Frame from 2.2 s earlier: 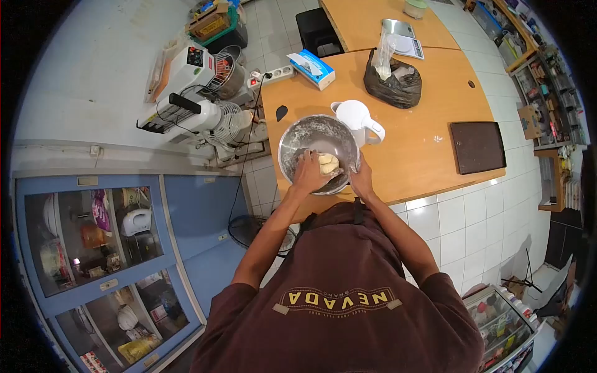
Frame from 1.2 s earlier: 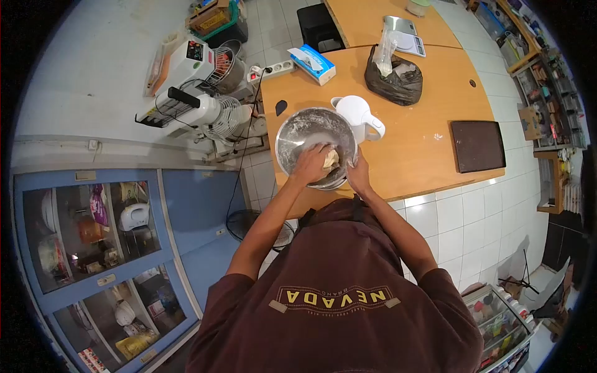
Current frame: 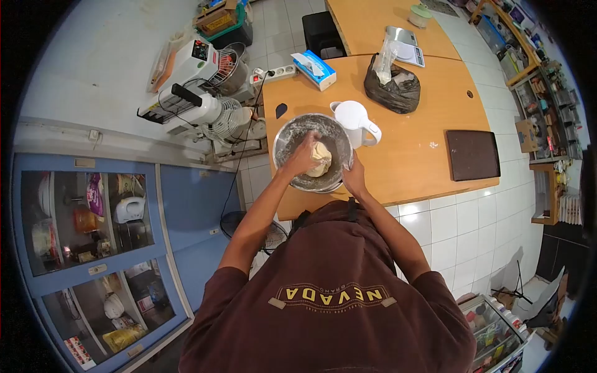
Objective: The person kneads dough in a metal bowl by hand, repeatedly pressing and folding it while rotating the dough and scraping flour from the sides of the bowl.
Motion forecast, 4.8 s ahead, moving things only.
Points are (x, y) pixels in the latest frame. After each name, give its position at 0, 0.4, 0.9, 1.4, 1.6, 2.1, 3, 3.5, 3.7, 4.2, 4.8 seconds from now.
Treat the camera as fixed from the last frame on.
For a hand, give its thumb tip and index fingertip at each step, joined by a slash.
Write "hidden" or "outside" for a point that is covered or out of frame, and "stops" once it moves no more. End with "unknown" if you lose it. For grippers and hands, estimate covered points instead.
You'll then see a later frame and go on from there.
left hand: (329, 161)/(321, 137) (324, 160)/(325, 144) (320, 162)/(314, 139) (321, 172)/(326, 154) (329, 166)/(327, 152) (325, 148)/(316, 132) (336, 150)/(325, 145) (325, 155)/(316, 140) (326, 163)/(321, 145) (332, 157)/(326, 148) (328, 168)/(325, 148)

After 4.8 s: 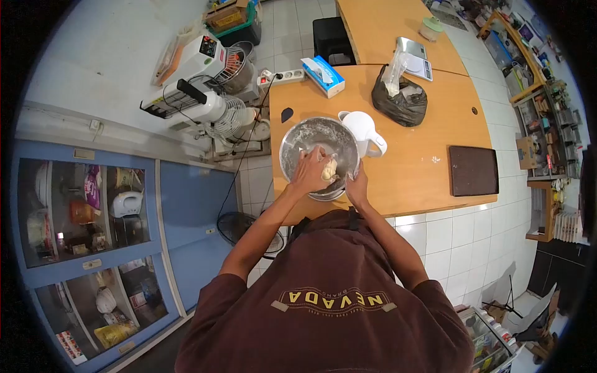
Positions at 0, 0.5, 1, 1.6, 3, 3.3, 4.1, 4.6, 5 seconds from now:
left hand: (332, 178)/(331, 157) (339, 172)/(333, 153) (330, 147)/(320, 138) (339, 170)/(334, 155) (341, 167)/(335, 155) (339, 153)/(331, 150) (335, 174)/(331, 159) (331, 152)/(321, 144) (333, 174)/(329, 154)

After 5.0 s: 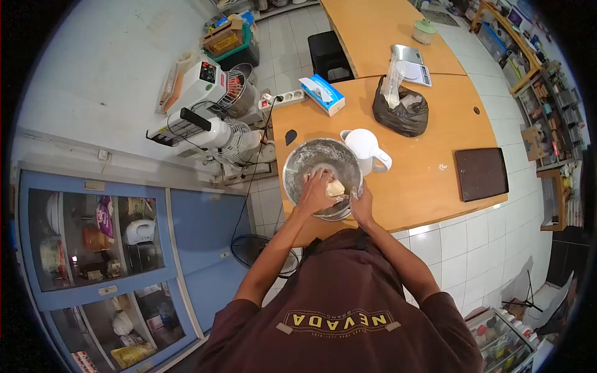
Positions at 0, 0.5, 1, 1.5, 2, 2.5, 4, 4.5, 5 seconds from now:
ball of pale dough: (333, 188) (336, 180) (331, 183) (336, 178) (328, 170) (334, 174) (335, 178) (333, 182) (329, 182)
left hand: (339, 196)/(334, 175) (343, 182)/(333, 171) (339, 189)/(325, 171) (345, 182)/(333, 164) (336, 168)/(315, 161) (345, 181)/(329, 161) (343, 175)/(331, 164) (339, 194)/(332, 165) (329, 186)/(323, 175)

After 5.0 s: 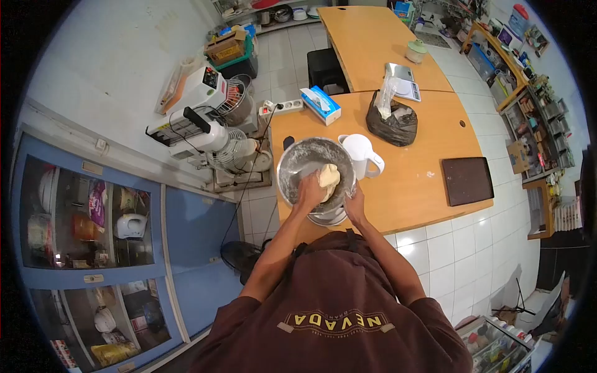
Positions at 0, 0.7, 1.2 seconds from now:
metal mixing bowl: (316, 176) (324, 203) (357, 217)
ball of pale dough: (327, 180) (339, 201) (375, 216)
left hand: (327, 184)/(321, 173) (349, 205)/(336, 189) (380, 220)/(375, 199)
right hand: (344, 189)/(348, 174) (355, 218)/(359, 204) (387, 234)/(390, 221)

